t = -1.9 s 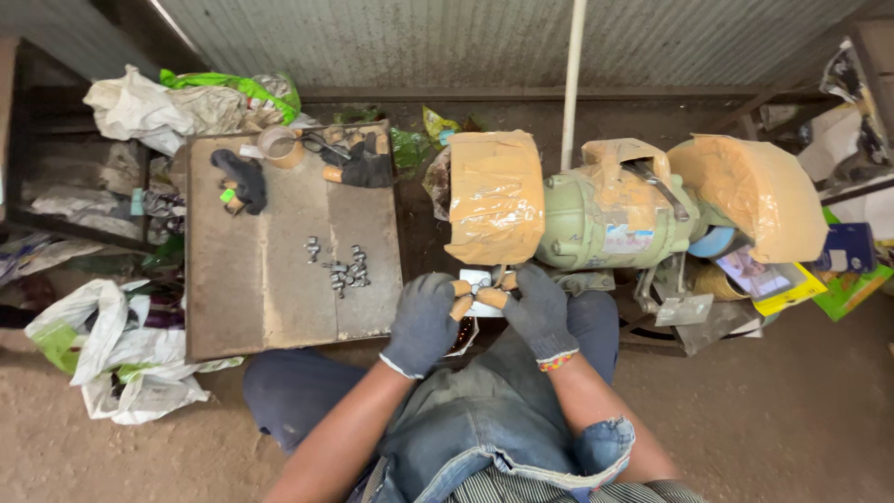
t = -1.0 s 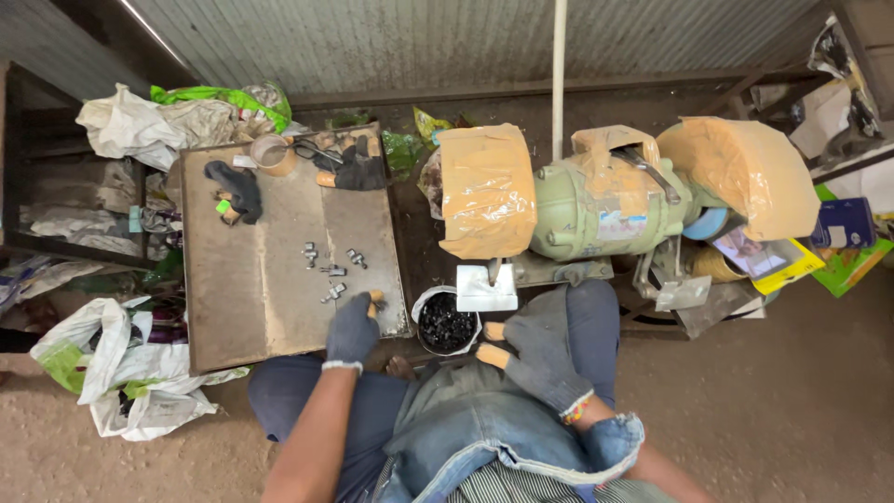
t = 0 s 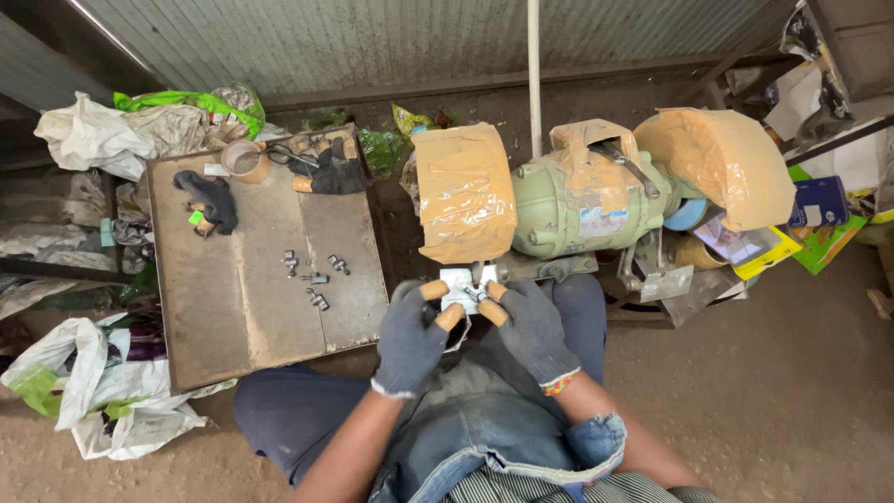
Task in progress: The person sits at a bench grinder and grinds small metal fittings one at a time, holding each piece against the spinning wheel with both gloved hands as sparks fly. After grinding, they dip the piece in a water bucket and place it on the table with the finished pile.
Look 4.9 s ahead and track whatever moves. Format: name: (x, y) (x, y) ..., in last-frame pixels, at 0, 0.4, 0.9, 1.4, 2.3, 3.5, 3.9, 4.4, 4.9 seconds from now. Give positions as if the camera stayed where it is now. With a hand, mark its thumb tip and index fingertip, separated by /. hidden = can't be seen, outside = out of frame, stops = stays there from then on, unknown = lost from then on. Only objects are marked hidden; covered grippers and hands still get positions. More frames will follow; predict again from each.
small metal fitting: (472, 295) (475, 286) (468, 287) (435, 354) (476, 285) hidden hidden hidden hidden
small metal fitting: (317, 299) (317, 299) (317, 299) (317, 299) (317, 299) (307, 302) (467, 328) (475, 286) (464, 286)
left hand: (459, 313)/(441, 291) (465, 295)/(466, 282) (451, 297)/(448, 286) (425, 349)/(427, 332) (468, 294)/(463, 280) (325, 284)/(296, 268) (461, 339)/(450, 302) (467, 295)/(466, 280) (450, 295)/(444, 282)
right hand: (484, 305)/(489, 283) (478, 299)/(484, 278) (465, 294)/(476, 280) (466, 363)/(464, 333) (480, 299)/(483, 278) (476, 362)/(485, 344) (471, 337)/(463, 324) (477, 300)/(481, 280) (467, 291)/(481, 278)

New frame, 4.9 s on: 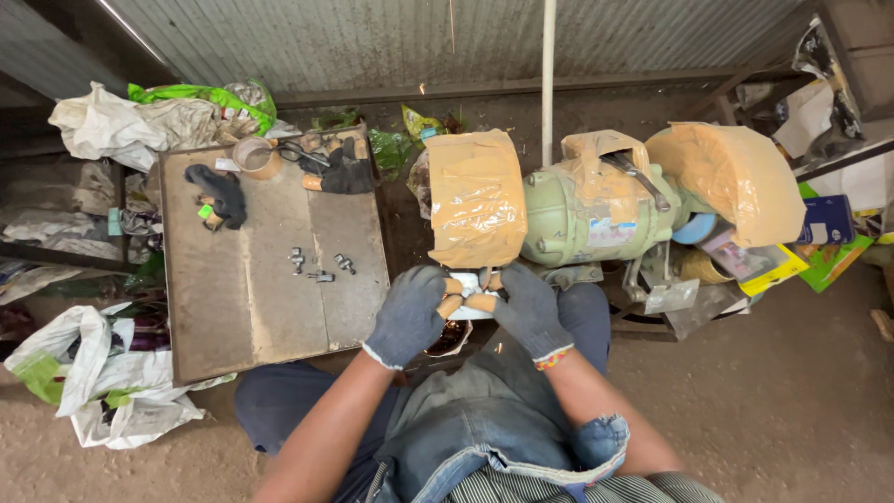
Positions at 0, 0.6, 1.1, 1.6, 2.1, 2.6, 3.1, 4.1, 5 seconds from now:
small metal fitting: (321, 277) (316, 274) (454, 352) (481, 291) (475, 290) (473, 337) hidden hidden hidden
small metal fitting: (345, 263) (345, 263) (345, 263) (345, 263) (345, 263) (345, 263) (341, 265) (482, 293) hidden
left hand: (457, 299)/(451, 286) (336, 290)/(337, 254) (450, 362)/(455, 334) (475, 298)/(473, 277) (461, 297)/(454, 288) (460, 346)/(456, 328) (355, 267)/(358, 249) (474, 300)/(472, 285) (431, 327)/(425, 306)
right hand: (474, 296)/(487, 283) (484, 362)/(492, 349) (460, 357)/(455, 349) (486, 306)/(492, 290) (476, 301)/(483, 281) (477, 346)/(488, 329) (484, 364)/(491, 346) (487, 304)/(489, 284) (483, 377)/(475, 360)

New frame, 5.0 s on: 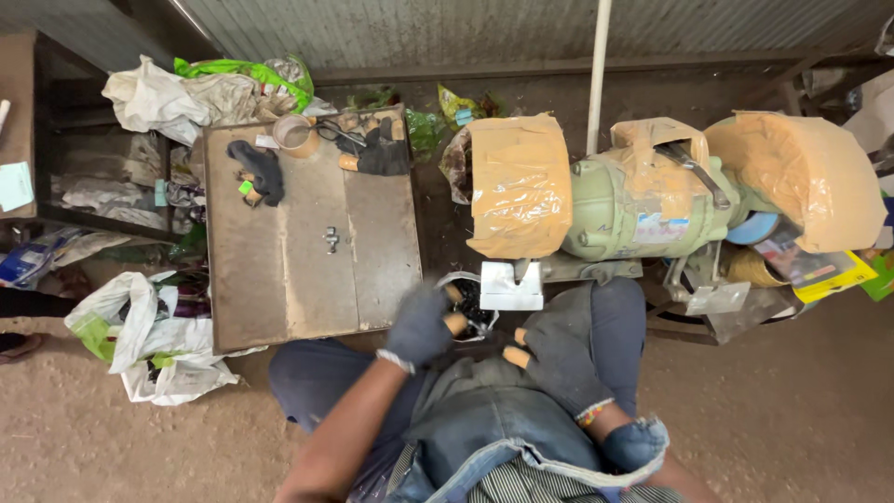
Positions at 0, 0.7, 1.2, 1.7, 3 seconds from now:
small metal fitting: (331, 239) (458, 336) (518, 282) (510, 279) hidden
left hand: (463, 316)/(458, 294) (464, 351)/(457, 303) (514, 290)/(512, 270) (494, 289)/(489, 275) (451, 384)/(444, 356)
right hand: (514, 369)/(507, 352) (488, 372)/(483, 323) (520, 297)/(527, 282) (510, 295)/(516, 275) (581, 313)/(603, 303)

